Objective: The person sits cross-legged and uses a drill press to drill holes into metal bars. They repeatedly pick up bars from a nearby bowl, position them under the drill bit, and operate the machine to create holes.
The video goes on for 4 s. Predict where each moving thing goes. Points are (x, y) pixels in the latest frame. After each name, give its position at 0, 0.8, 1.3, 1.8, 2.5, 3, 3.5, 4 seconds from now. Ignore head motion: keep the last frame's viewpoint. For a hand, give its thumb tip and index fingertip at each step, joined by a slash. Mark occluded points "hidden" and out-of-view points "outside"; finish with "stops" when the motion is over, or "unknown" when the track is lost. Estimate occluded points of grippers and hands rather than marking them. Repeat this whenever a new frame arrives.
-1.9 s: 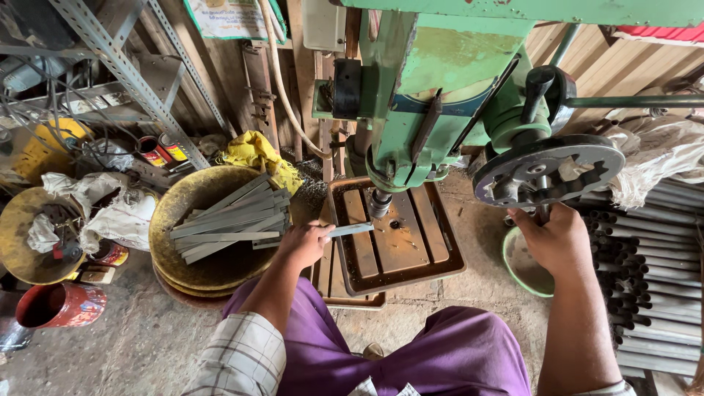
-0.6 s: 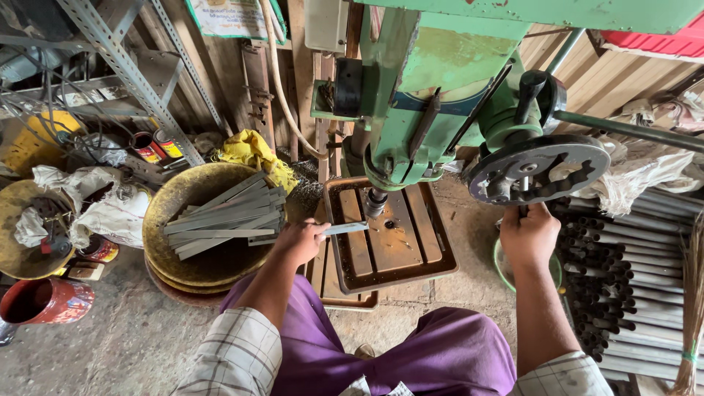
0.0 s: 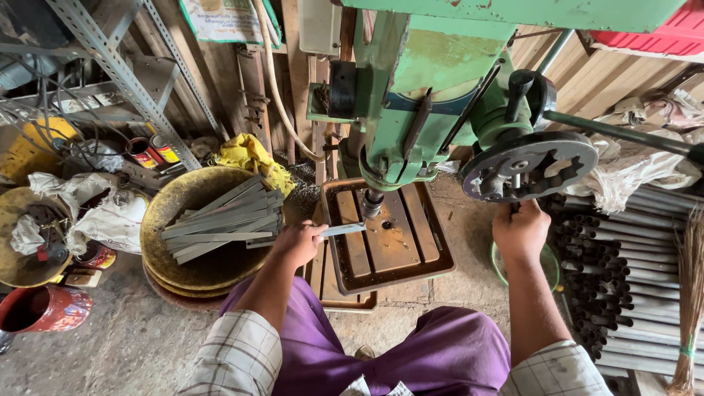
flat grey metal bar: (327, 232) (326, 231) (314, 241) (223, 354) hidden hidden hidden hidden
flat grey metal bar: hidden hidden hidden hidden (234, 238) (308, 232) (327, 230) (325, 230)
drill press feed handle: (517, 180) (517, 180) (537, 176) (564, 176) (568, 199) (543, 182) (538, 176) (533, 177)
left hand: (318, 236)/(326, 227) (317, 235)/(326, 225) (309, 244)/(313, 236) (212, 309)/(209, 306) (231, 238)/(230, 238) (305, 239)/(314, 232) (329, 236)/(332, 225) (328, 233)/(331, 226)
right hand: (508, 195)/(509, 202) (497, 195)/(503, 192) (522, 218)/(532, 209) (533, 218)/(546, 211) (531, 221)/(562, 247) (517, 219)/(529, 212) (515, 217)/(532, 202) (509, 217)/(522, 208)

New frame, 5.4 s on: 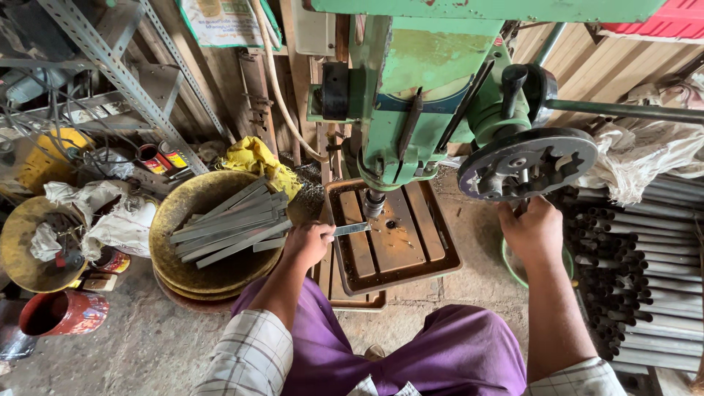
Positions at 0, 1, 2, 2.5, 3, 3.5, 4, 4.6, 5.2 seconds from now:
flat grey metal bar: (330, 232) (333, 231) (331, 231) (331, 230) (331, 231) (298, 224) (305, 203) (337, 257) (329, 234)
drill press feed handle: (523, 176) (519, 169) (516, 170) (514, 174) (547, 171) (542, 168) (541, 170) (554, 175) (551, 173)
left hand: (331, 235)/(333, 228) (332, 234)/(333, 227) (332, 234)/(334, 227) (332, 233)/(334, 226) (333, 234)/(335, 226) (294, 227)/(299, 224) (300, 208)/(305, 212) (341, 260)/(327, 255) (331, 240)/(330, 228)
right hand: (502, 204)/(518, 209) (506, 194)/(515, 201) (505, 189)/(511, 191) (498, 190)/(505, 195) (528, 216)/(540, 208) (523, 214)/(537, 203) (520, 214)/(534, 207) (538, 215)/(545, 206) (530, 214)/(542, 206)

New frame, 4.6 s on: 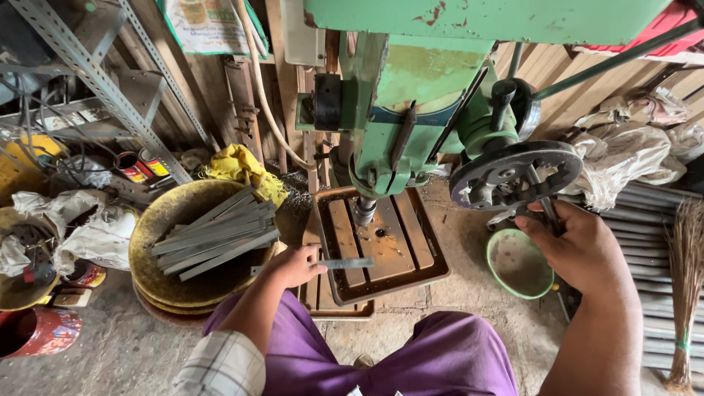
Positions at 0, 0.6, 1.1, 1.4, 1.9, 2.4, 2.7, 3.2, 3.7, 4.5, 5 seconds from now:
flat grey metal bar: (323, 265) (316, 242) stops
drill press feed handle: (536, 183) (533, 181) (521, 182) (521, 184) (519, 184) (517, 185) (509, 188) (506, 183) (504, 183) (501, 183) (526, 180)
left hand: (328, 268)/(314, 263) (317, 247)/(316, 235) (310, 243)/(317, 232) (309, 243)/(315, 233) (309, 243)/(316, 233) (309, 243)/(316, 234) (310, 245)/(317, 234) (318, 243)/(317, 233) stops
right hand: (522, 221)/(528, 212) (514, 221)/(525, 213) (496, 221)/(507, 216) (495, 221)/(505, 218) (492, 220)/(506, 221) (490, 220)/(511, 231) (489, 206)/(500, 215) (496, 204)/(500, 202) (492, 197)/(499, 205) (488, 196)/(493, 199) (519, 219)/(525, 213)

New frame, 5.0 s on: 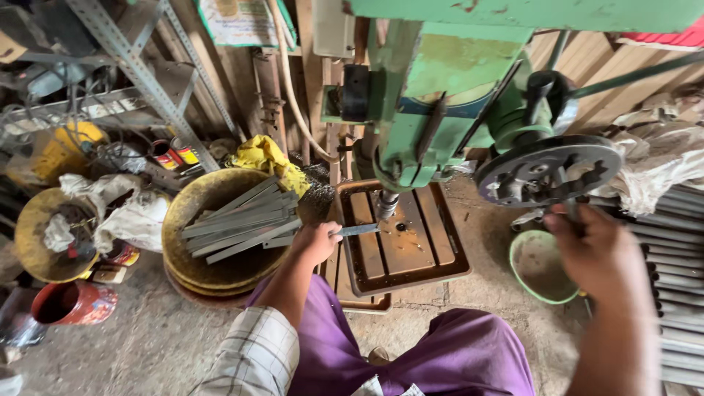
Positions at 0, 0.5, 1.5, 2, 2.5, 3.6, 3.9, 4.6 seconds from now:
flat grey metal bar: (339, 232) (244, 352) hidden hidden hidden hidden hidden hidden
flat grey metal bar: hidden hidden (324, 228) (345, 232) stops
drill press feed handle: (562, 180) (589, 190) (570, 190) (561, 182) (559, 184) (544, 182) stops
left hand: (341, 234)/(340, 227) (244, 293)/(240, 289) (324, 236)/(328, 225) (343, 237)/(347, 229) stops
right hand: (553, 221)/(560, 214) (562, 227)/(568, 225) (541, 225)/(554, 228) (539, 220)/(547, 211) (532, 220)/(544, 216) (523, 208)/(535, 211) (525, 206)/(533, 208) (527, 199)/(532, 202)

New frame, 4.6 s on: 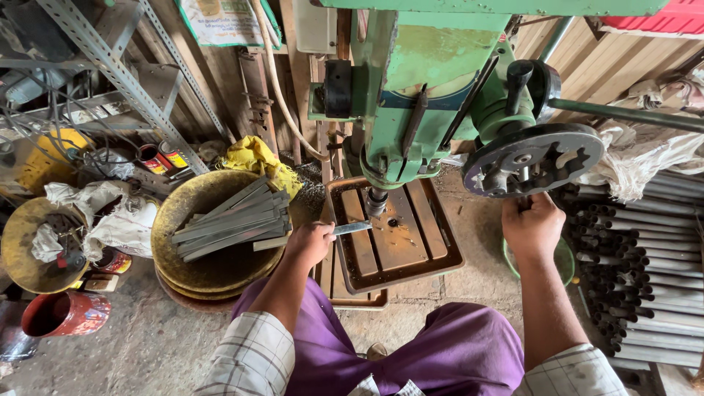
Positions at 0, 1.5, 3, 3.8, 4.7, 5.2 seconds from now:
flat grey metal bar: (331, 231) (331, 230) (317, 259) (305, 217) (328, 232) (328, 231)
drill press feed handle: (525, 173) (535, 168) (558, 166) (565, 171) (535, 173) (533, 172)
left hand: (333, 236)/(334, 228) (332, 234)/(334, 227) (317, 265)/(314, 265) (307, 216)/(300, 223) (322, 235)/(327, 227) (322, 235)/(326, 228)
right hand: (511, 191)/(518, 193) (516, 204)/(526, 206) (555, 210)/(563, 190) (553, 212)/(566, 203) (508, 211)/(523, 217) (506, 210)/(523, 218)

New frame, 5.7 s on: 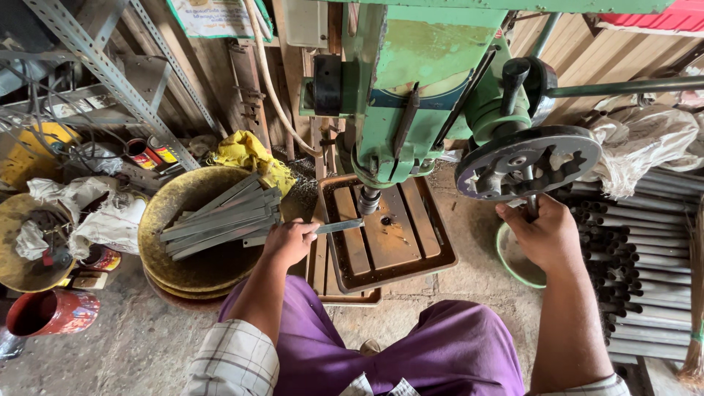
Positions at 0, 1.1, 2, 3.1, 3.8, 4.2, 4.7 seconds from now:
drill press feed handle: (528, 174) (522, 176) (519, 172) (516, 167) (513, 164) (511, 161) (527, 160)
left hand: (313, 234)/(317, 226) (311, 234)/(317, 225) (328, 233)/(325, 226) stops
right hand: (501, 211)/(516, 218) (504, 200)/(510, 201) (514, 197)/(518, 191) (513, 193)/(516, 190) (509, 191)/(514, 196) (506, 190)/(510, 188) (521, 213)/(527, 206)

